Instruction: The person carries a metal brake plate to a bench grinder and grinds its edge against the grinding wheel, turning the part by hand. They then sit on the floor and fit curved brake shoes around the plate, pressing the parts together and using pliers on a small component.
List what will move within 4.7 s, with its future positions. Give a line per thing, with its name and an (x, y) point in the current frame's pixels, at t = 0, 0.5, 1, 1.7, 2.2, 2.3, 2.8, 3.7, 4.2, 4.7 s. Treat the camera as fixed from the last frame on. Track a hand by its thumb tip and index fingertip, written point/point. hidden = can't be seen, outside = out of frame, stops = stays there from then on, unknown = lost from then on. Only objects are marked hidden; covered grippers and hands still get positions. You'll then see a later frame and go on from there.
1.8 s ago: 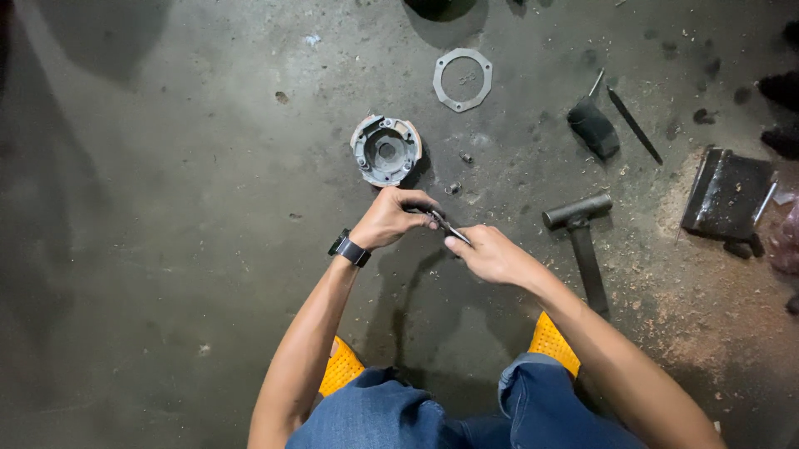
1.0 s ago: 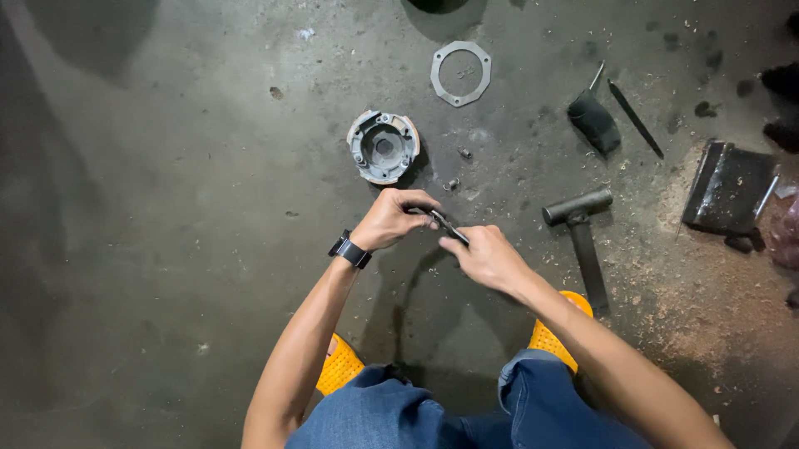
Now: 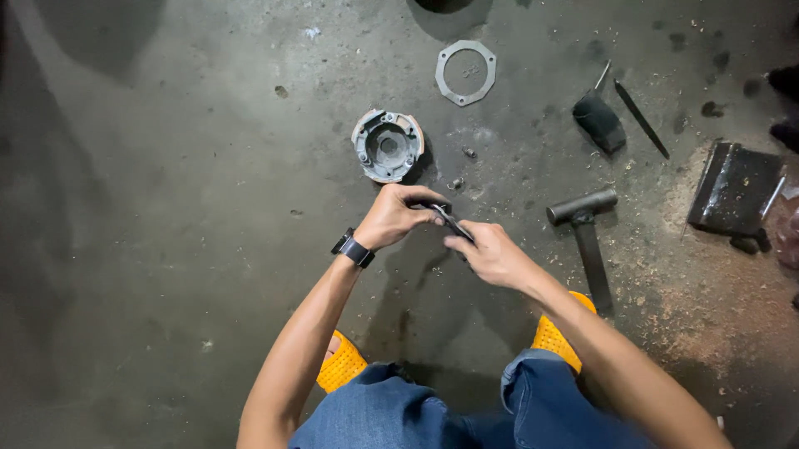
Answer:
dark metal pliers: (457, 227) (460, 239) (459, 233) (460, 231) (461, 241) (461, 240) (461, 236) (462, 251) (473, 241) (488, 250)
small metal spring: (437, 210) (438, 225) (439, 220) (442, 217) (441, 226) (441, 225) (445, 219) (460, 231) (456, 221) (455, 242)
left hand: (436, 220)/(445, 205) (437, 233)/(442, 221) (438, 228)/(445, 217) (441, 224)/(448, 213) (438, 233)/(449, 223) (438, 233)/(449, 222) (443, 224)/(450, 214) (455, 237)/(458, 223) (451, 219)/(438, 222) (454, 246)/(451, 240)
right hand: (450, 242)/(459, 241) (458, 247)/(462, 248) (456, 241)/(468, 249) (456, 238)/(466, 245) (454, 247)/(467, 258) (454, 246)/(468, 258) (455, 243)/(459, 244) (478, 248)/(456, 246) (468, 243)/(461, 245) (492, 261)/(485, 245)

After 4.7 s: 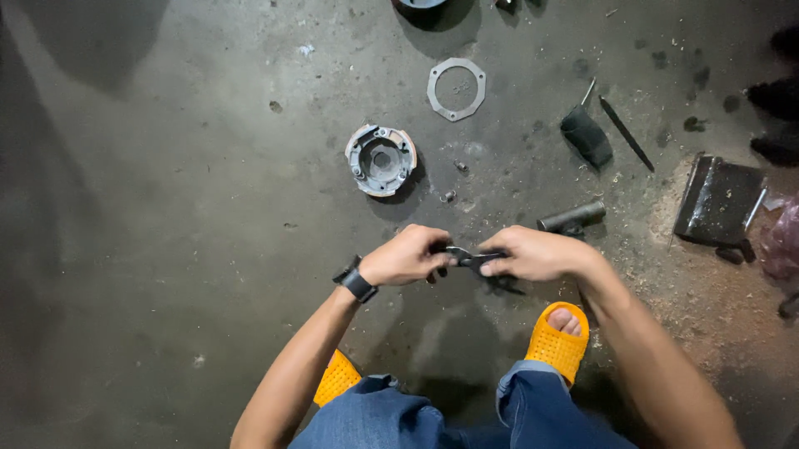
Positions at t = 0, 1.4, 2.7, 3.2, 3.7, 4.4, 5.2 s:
round metal brake plate with shoes: (381, 160) (377, 181) (376, 179) (385, 178) (385, 179) (390, 191) (385, 190)
dark metal pliers: (482, 262) (521, 143) stops
small metal spring: (449, 254) (367, 211) (390, 191) hidden hidden hidden hidden
small metal spring: (449, 196) hidden hidden hidden hidden (451, 195) (430, 186)
left hand: (448, 259)/(445, 252) (364, 218)/(367, 208) (384, 199)/(382, 191) (385, 176)/(378, 166) (382, 178)/(381, 172) (408, 220)/(360, 174) (376, 201)/(372, 191)
right hand: (486, 273)/(479, 257) (406, 181)/(401, 168) (405, 187)/(401, 176) (412, 153)/(414, 144) (392, 161)/(408, 148) (451, 205)/(454, 188) (430, 189)/(431, 180)

